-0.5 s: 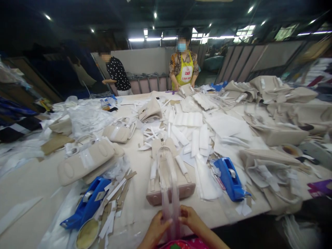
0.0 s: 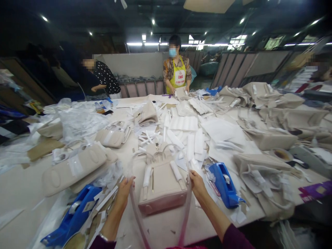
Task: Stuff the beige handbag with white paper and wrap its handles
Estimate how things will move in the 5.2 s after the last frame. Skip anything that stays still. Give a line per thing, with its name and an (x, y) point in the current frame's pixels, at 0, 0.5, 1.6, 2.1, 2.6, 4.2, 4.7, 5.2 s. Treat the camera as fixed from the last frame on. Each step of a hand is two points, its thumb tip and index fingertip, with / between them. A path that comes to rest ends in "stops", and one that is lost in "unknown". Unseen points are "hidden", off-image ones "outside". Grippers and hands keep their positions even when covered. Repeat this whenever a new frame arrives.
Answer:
white foam sheet: (184, 124) (184, 124) (184, 124) (183, 121) (179, 119) (159, 172) (161, 175) (161, 172)
plastic-wrapped shoulder strap: (188, 201) hidden hidden hidden hidden hidden (187, 178) (194, 168)
left hand: (134, 176)/(134, 179) (136, 165)/(133, 166) unknown
right hand: (188, 172)/(188, 173) (186, 163)/(186, 160) unknown

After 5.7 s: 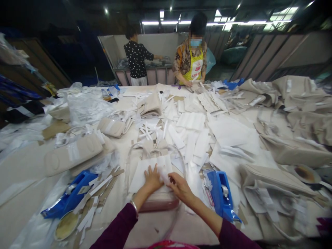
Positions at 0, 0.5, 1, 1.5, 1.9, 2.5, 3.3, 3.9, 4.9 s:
white foam sheet: (151, 174) (151, 176) (143, 180) stops
plastic-wrapped shoulder strap: (167, 180) (184, 172) (178, 172) (165, 181) (168, 195) (163, 210) (160, 181) (156, 170) (147, 184)
left hand: (166, 180)/(162, 168) (160, 179)/(160, 169) (179, 177)/(183, 168) (157, 155)/(162, 155) (173, 179)/(175, 178) (161, 186)/(167, 186) (154, 152)/(157, 150) (159, 183)/(162, 181) (146, 184)/(150, 177)
right hand: (170, 182)/(169, 179) (182, 159)/(183, 159) (163, 141)/(171, 139) (166, 191)/(164, 188) (166, 210)/(168, 215) (160, 218)/(166, 220) (157, 207)/(163, 209) (160, 158)/(161, 156) (154, 186)/(149, 188)

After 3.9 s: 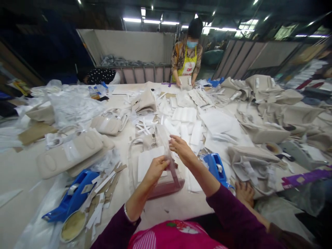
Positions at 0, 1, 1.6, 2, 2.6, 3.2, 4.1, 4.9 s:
plastic-wrapped shoulder strap: (168, 151) (162, 163) (171, 160) (174, 165) (173, 160) (166, 153) (167, 147) (166, 145)
left hand: (173, 160)/(174, 161) (163, 161)/(164, 157) (176, 166)/(173, 161) (179, 159)/(178, 154) (177, 155)/(175, 153) (168, 146)/(170, 150) (168, 139)/(167, 142) (164, 137)/(166, 140)
right hand: (171, 140)/(171, 139) (168, 165)/(163, 167) (173, 163)/(178, 171) (172, 172)/(174, 173) (170, 170)/(174, 169) (169, 160)/(169, 163) (166, 155)/(170, 153) (165, 151)/(166, 149)

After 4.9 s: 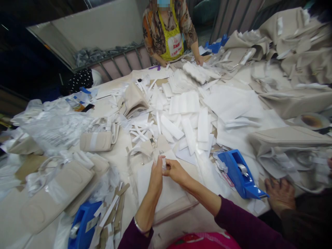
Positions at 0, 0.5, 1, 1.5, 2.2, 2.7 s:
plastic-wrapped shoulder strap: (164, 165) (158, 161) (160, 159) (165, 167) (179, 176) (178, 189)
left hand: (159, 154)/(163, 155) (157, 150)/(162, 154) (158, 156)/(158, 160) (164, 162)/(161, 166) (170, 168)/(167, 170) unknown
right hand: (165, 172)/(165, 171) (165, 170)/(162, 168) (166, 170)/(167, 168) (184, 166)/(183, 160) (187, 195)/(187, 190) (182, 200)/(180, 195)

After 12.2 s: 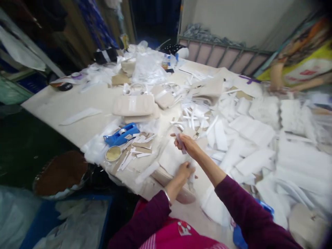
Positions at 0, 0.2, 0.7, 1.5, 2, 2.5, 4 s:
plastic-wrapped shoulder strap: (191, 169) (194, 172) (197, 174) (195, 170) (196, 170) (198, 174) (190, 172)
right hand: (179, 135)/(172, 138) (213, 161)/(208, 163) (201, 167)/(201, 171) (195, 163)/(197, 167) (199, 167)/(199, 166) (203, 166)/(204, 167) unknown

